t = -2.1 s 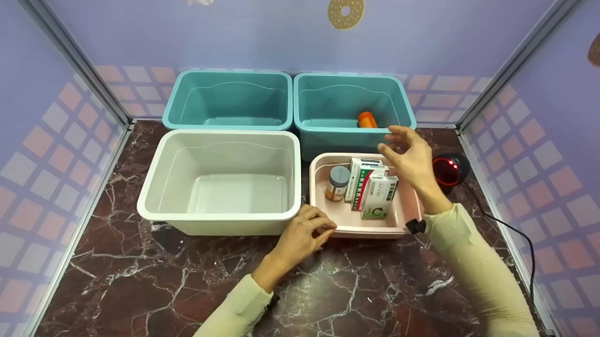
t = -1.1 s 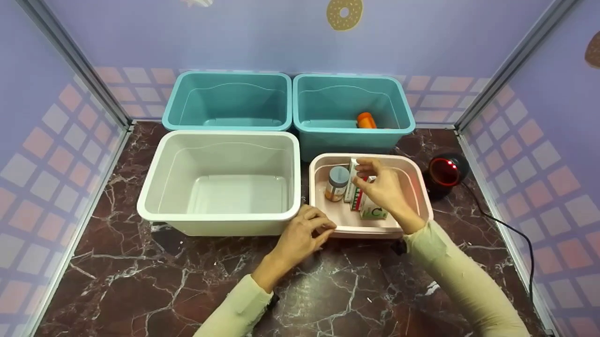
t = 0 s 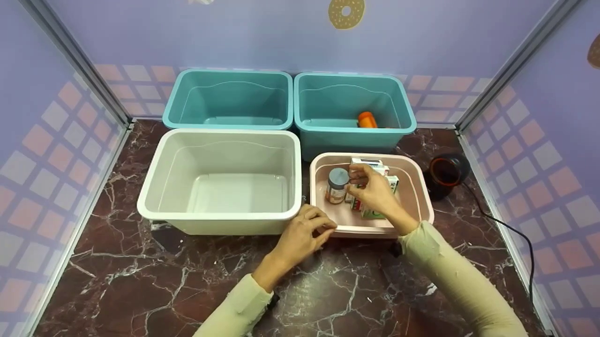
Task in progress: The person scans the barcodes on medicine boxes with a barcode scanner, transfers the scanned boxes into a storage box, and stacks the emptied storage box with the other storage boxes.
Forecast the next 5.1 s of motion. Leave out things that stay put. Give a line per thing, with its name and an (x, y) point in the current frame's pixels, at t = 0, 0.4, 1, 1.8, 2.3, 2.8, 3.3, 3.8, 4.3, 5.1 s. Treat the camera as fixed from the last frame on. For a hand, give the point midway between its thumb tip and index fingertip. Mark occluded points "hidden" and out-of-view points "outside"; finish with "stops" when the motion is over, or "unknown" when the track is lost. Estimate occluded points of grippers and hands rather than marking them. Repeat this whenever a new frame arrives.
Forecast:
orange pill bottle with grey cap and white label: (337, 185) (337, 187) (337, 195) (338, 198) (338, 198) (339, 199) (340, 198) (347, 192) (356, 187) (377, 179)
right hand: (345, 174) (345, 176) (347, 182) (346, 186) (340, 188) (339, 191) (340, 190) (347, 182) (356, 177) (378, 166)

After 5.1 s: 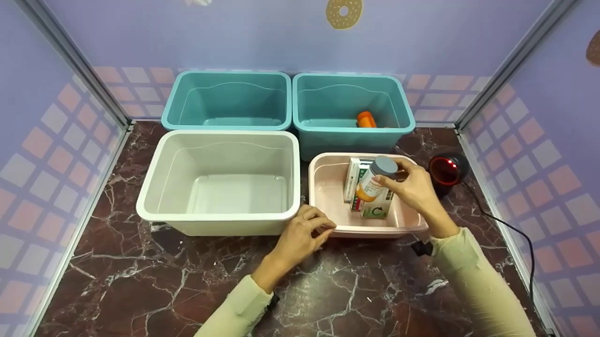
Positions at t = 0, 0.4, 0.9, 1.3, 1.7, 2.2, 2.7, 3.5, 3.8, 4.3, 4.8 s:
orange pill bottle with grey cap and white label: (376, 179) (391, 173) (411, 169) (425, 166) (439, 165) (448, 167) (451, 171) (450, 177) stops
right hand: (376, 166) (393, 162) (413, 156) (428, 154) (441, 154) (452, 156) (457, 160) (458, 166) (458, 169) (460, 170) (463, 171)

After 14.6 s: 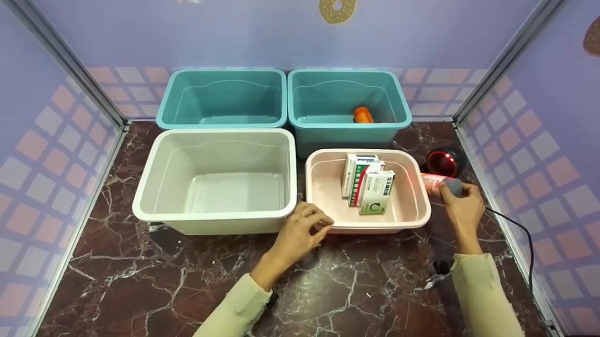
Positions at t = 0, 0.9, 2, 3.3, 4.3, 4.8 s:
orange pill bottle with grey cap and white label: (439, 185) (438, 185) (439, 183) (450, 169) (438, 155) (424, 150)
right hand: (447, 180) (446, 178) (447, 177) (461, 164) (448, 148) (432, 142)

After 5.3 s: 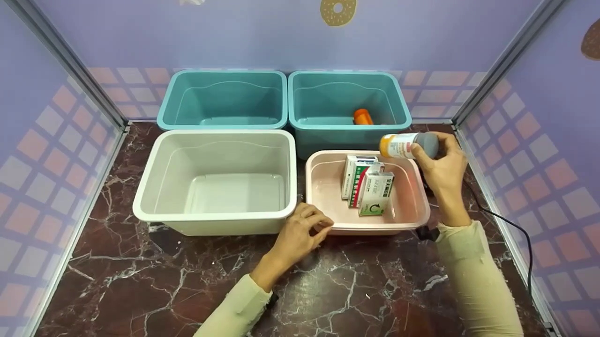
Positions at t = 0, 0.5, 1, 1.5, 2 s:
orange pill bottle with grey cap and white label: (409, 146) (393, 138) (377, 132) (361, 128) (351, 123)
right hand: (416, 138) (400, 130) (384, 123) (366, 119) (356, 115)

